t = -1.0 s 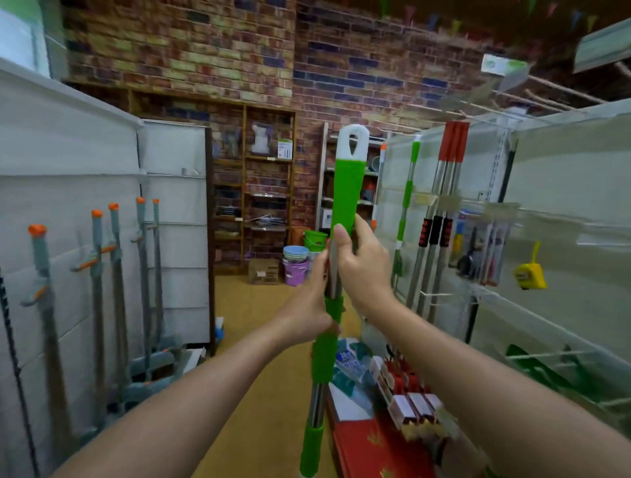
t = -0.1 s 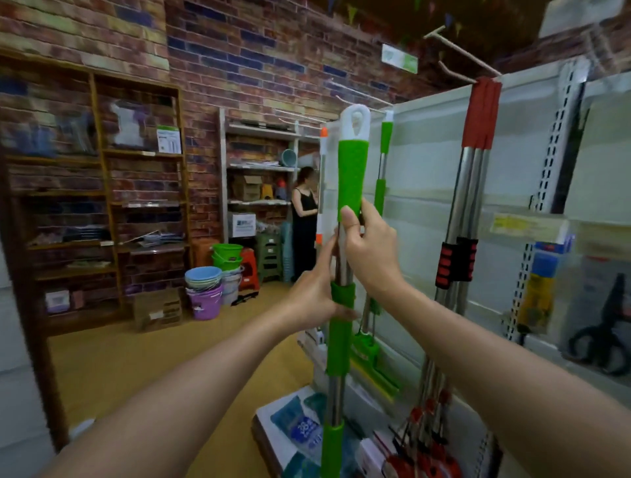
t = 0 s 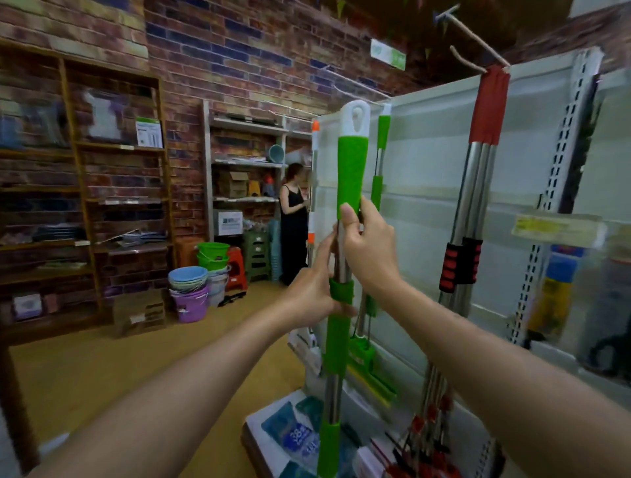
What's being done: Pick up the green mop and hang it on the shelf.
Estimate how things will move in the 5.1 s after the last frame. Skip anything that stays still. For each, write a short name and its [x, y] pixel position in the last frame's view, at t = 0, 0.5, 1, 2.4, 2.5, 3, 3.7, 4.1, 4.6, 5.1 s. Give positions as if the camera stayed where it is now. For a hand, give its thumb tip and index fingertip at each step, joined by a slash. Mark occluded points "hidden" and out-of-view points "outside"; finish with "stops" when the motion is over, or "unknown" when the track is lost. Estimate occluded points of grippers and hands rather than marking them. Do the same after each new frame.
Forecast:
green sponge mop with steel handle: [336, 353] [312, 273] [308, 240] [333, 200] [334, 200] [340, 203] [358, 205] [362, 205] [366, 205] [368, 207]
left hand: [362, 306]/[339, 221] [331, 249]/[327, 202] [327, 223]/[329, 190] [344, 159]/[338, 137] [345, 159]/[340, 138] [351, 162]/[345, 142] [370, 170]/[366, 146] [373, 180]/[367, 147] [375, 182]/[371, 153] [376, 190]/[373, 160]
right hand: [343, 205]/[339, 212] [321, 188]/[321, 196] [323, 176]/[323, 182] [327, 114]/[337, 114] [328, 115]/[339, 114] [340, 119]/[348, 120] [365, 159]/[363, 128] [369, 163]/[371, 131] [369, 171]/[374, 140] [370, 175]/[377, 152]

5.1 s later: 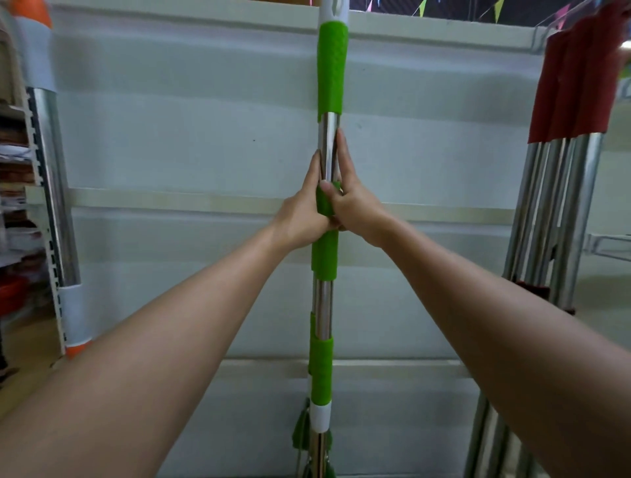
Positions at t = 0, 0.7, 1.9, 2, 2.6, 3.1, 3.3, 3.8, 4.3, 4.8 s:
left hand: [343, 218]/[321, 145] [328, 310]/[313, 259] [321, 366]/[301, 309] [333, 348]/[311, 295] [583, 417]/[502, 316] [560, 383]/[513, 325] [548, 380]/[518, 330] [546, 425]/[488, 362] [381, 376]/[365, 334] [234, 358]/[208, 314]
right hand: [322, 181]/[338, 128] [320, 289]/[330, 260] [372, 349]/[380, 325] [392, 346]/[406, 318] [555, 346]/[601, 293] [528, 351]/[539, 303] [521, 354]/[529, 306] [525, 392]/[540, 350] [496, 460]/[504, 464] [242, 460]/[280, 399]

